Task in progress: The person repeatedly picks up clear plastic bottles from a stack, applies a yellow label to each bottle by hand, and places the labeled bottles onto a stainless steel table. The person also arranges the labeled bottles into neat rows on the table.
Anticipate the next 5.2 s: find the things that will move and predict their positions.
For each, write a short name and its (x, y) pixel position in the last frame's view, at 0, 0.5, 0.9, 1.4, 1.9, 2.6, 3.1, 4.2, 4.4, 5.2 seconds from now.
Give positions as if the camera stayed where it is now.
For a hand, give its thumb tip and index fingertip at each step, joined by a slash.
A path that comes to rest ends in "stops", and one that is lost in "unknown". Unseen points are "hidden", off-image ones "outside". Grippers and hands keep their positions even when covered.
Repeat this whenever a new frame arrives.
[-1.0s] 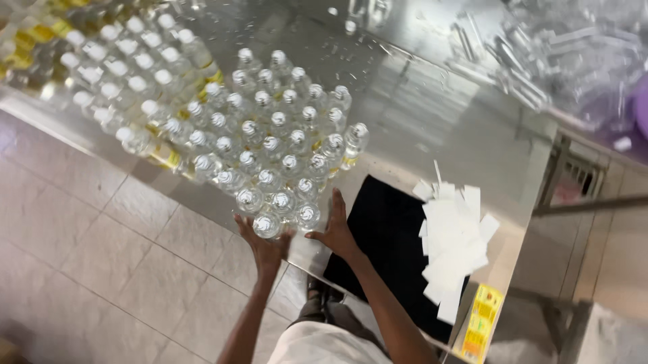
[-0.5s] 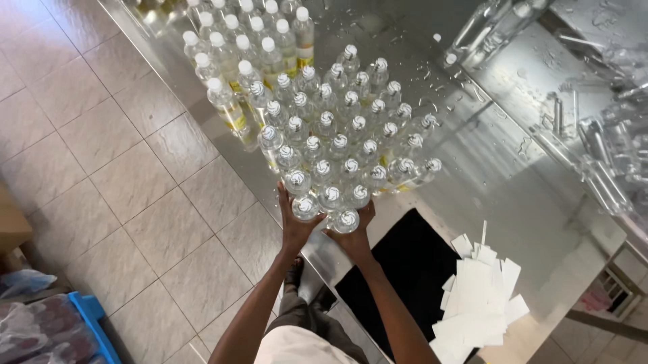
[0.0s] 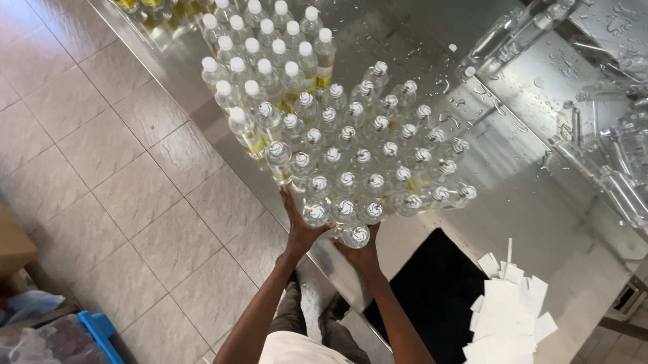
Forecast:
batch of labeled bottles, mostly plain white caps: (278, 86) (282, 97) (283, 98) (287, 100) (286, 101) (277, 89) (287, 99) (276, 65) (277, 65) (270, 32)
batch of labeled bottles with swirl-printed caps: (364, 157) (389, 163) (392, 166) (398, 167) (413, 177) (413, 165) (423, 176) stops
labeled bottle with plain white cap: (246, 131) (255, 142) (256, 145) (258, 146) (254, 134) (249, 123) (246, 125) (194, 56) stops
labeled bottle with swirl-printed cap: hidden hidden hidden hidden hidden (294, 163) (302, 167) (267, 120) (266, 119) (260, 107)
left hand: (337, 225)/(285, 186) (321, 220)/(279, 175) (315, 215)/(275, 173) (273, 158)/(238, 134) (271, 153)/(231, 117) (261, 193)/(229, 152) (290, 176)/(239, 141) (266, 126)/(220, 100) (262, 113)/(215, 87) (268, 80)/(217, 64)
right hand: (328, 240)/(371, 211) (313, 230)/(362, 212) (316, 222)/(363, 211) (316, 221)/(351, 211) (321, 230)/(312, 214) (290, 181)/(321, 168) (309, 193)/(347, 169) (283, 144)/(313, 112) (283, 142)/(315, 121) (267, 94)/(316, 78)

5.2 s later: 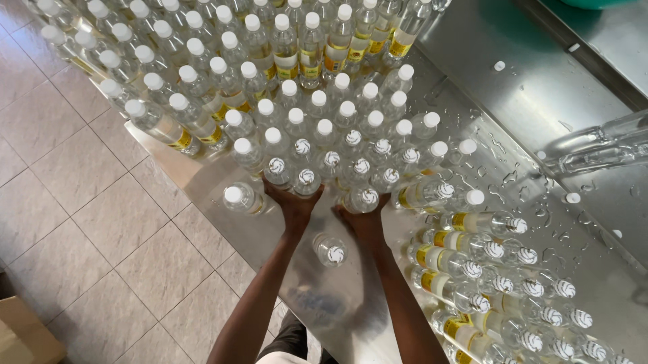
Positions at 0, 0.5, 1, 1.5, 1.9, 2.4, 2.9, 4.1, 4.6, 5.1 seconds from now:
batch of labeled bottles, mostly plain white caps: (334, 142) (338, 116) (339, 103) (327, 98) stops
labeled bottle with plain white cap: (243, 198) (243, 198) (243, 198) (243, 198) (223, 166) (199, 142) (216, 123) hidden hidden hidden
labeled bottle with swirl-printed cap: (330, 251) (330, 251) (330, 251) (330, 248) (288, 169) (263, 144) (268, 146) hidden hidden hidden
left hand: (324, 188)/(263, 174) (332, 162)/(270, 155) (334, 152)/(280, 148) (273, 230)/(255, 225) (255, 178)/(220, 166) (229, 161)/(199, 150) (237, 142)/(216, 141) (304, 262)/(302, 250) (369, 285)/(375, 274) (409, 325)/(414, 315)
right hand: (327, 210)/(383, 186) (332, 183)/(393, 166) (331, 159)/(395, 146) (323, 271)/(341, 228) (272, 188)/(306, 159) (255, 156)/(283, 144) (262, 163)/(286, 148) unknown

